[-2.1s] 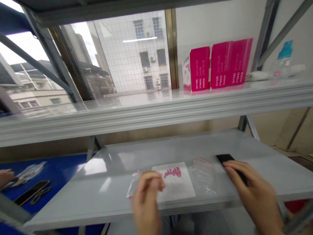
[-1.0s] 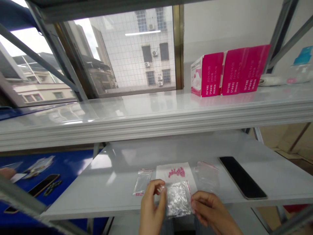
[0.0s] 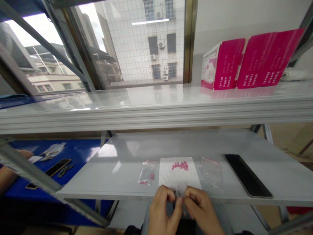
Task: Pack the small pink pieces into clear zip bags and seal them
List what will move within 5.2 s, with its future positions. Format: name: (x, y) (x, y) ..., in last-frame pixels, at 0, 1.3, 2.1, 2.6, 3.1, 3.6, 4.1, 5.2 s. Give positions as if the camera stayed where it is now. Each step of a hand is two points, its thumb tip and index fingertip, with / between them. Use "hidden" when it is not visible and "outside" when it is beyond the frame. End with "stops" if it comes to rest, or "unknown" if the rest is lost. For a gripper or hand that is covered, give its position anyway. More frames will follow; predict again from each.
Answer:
clear zip bag with red strip: (179, 199) (176, 198) (175, 198) (175, 198) (175, 198) (175, 198) (174, 198) (170, 210)
left hand: (178, 201)/(176, 201) (180, 196)/(175, 183) (179, 197)/(176, 184) (180, 196)/(176, 184) (180, 196)/(176, 184) (180, 196)/(176, 185) (178, 198)/(173, 182) (168, 195)/(171, 201)
right hand: (181, 196)/(190, 208) (181, 178)/(181, 181) (180, 177)/(179, 181) (190, 168)/(188, 168) (187, 173)/(184, 176) (190, 168)/(186, 170) (180, 194)/(178, 197) (172, 195)/(173, 200)

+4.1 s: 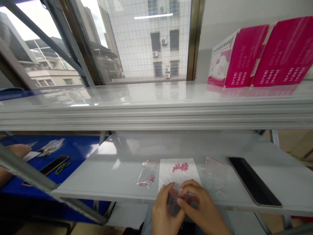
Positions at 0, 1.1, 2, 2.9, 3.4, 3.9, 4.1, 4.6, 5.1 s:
clear zip bag with red strip: (175, 202) (171, 216) (164, 205) (147, 174) (146, 172) stops
clear zip bag with red strip: hidden hidden hidden hidden (215, 174) (213, 173) (211, 175) (207, 184) (180, 191)
left hand: (179, 202)/(174, 185) (169, 200)/(172, 207) (158, 192)/(159, 196) (144, 158)/(145, 163) (193, 171)/(195, 167) (197, 168)/(200, 163) (197, 170)/(201, 168) (193, 179)/(194, 182) (169, 180)/(167, 175)
right hand: (181, 200)/(180, 202) (173, 200)/(174, 206) (168, 190)/(169, 194) (158, 158)/(156, 158) (228, 178)/(220, 170) (227, 178)/(220, 172) (225, 175)/(219, 170) (218, 178)/(216, 181) (191, 197)/(193, 203)

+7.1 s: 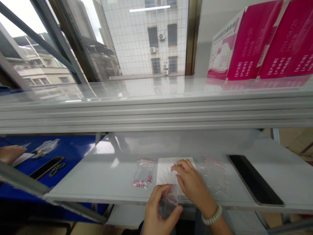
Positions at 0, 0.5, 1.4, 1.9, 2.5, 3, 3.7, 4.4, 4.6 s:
clear zip bag with red strip: (170, 204) (167, 200) (167, 199) (167, 198) (167, 198) (167, 199) (167, 198) (171, 196) (174, 194)
left hand: (176, 205)/(172, 189) (173, 196)/(168, 186) (173, 195)/(168, 186) (173, 195)/(168, 186) (173, 195)/(167, 185) (173, 194)/(168, 186) (173, 194)/(168, 185) (178, 210)/(170, 190) (173, 206)/(169, 189)
right hand: (179, 175)/(172, 174) (169, 175)/(167, 179) (173, 168)/(169, 170) (167, 179)/(168, 182) (174, 168)/(171, 170) (174, 168)/(172, 173) (169, 178)/(171, 186) (179, 186)/(186, 185) (183, 184)/(189, 183)

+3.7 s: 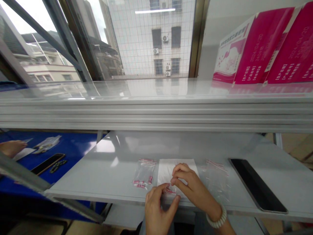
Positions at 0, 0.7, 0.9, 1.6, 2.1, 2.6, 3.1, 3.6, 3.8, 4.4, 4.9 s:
clear zip bag with red strip: (168, 199) (173, 197) (176, 196) (174, 207) (169, 208) (161, 202) (162, 212) (144, 202) (139, 182) (150, 174) (144, 173)
left hand: (174, 195)/(169, 187) (179, 213)/(172, 192) (175, 208)/(171, 190) (171, 197)/(173, 202) (165, 196)/(166, 200) (154, 194)/(154, 199) (163, 197)/(164, 203) (140, 186)/(142, 188) (136, 166)/(140, 168) (153, 159)/(153, 153) (206, 176)/(206, 162)
right hand: (171, 179)/(173, 187) (181, 188)/(188, 187) (185, 186)/(192, 185) (176, 197)/(176, 201) (173, 195)/(173, 198) (170, 191)/(170, 195) (165, 197)/(166, 202) (151, 185)/(151, 192) (148, 169)/(146, 171) (228, 185)/(221, 178) (230, 188)/(223, 177)

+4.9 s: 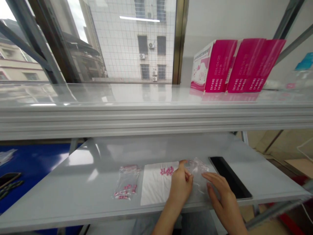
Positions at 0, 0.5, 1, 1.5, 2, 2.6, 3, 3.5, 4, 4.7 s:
clear zip bag with red strip: (199, 176) (182, 200) (171, 201) (171, 203) (171, 209) (166, 218) (162, 213) (161, 208) stops
left hand: (189, 177)/(189, 163) (168, 191)/(170, 186) (155, 191)/(156, 186) (175, 207)/(169, 218) (165, 202)/(164, 220) outside/(171, 197) (172, 213)/(166, 199) (172, 207)/(163, 196) (171, 203)/(163, 196) (170, 203)/(163, 199)
right hand: (210, 185)/(204, 176) (193, 190)/(196, 199) (183, 198)/(187, 209) (168, 207)/(174, 216) (170, 202)/(176, 214) (172, 209)/(180, 217) (172, 187)/(174, 196) (174, 176)/(171, 175) (166, 182)/(169, 192) (177, 174)/(173, 172)

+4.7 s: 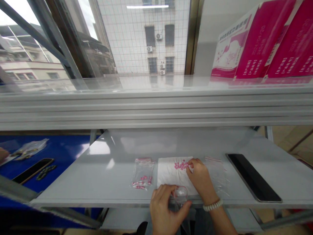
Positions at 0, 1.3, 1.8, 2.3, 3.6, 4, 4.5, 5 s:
clear zip bag with red strip: (179, 199) (178, 197) (178, 198) (178, 197) (184, 205) (187, 205) (187, 212) (185, 211)
left hand: (187, 196)/(180, 192) (186, 193)/(180, 192) (183, 196)/(179, 191) (184, 195)/(180, 193) (188, 214)/(184, 201) (181, 196)/(182, 199) (179, 198)/(182, 208) (178, 198)/(181, 210)
right hand: (191, 168)/(187, 166) (191, 166)/(188, 167) (189, 170)/(190, 179) (190, 164)/(187, 164) (193, 193)/(195, 197) (196, 193)/(197, 195) (192, 202)/(189, 202) (189, 202)/(188, 208)

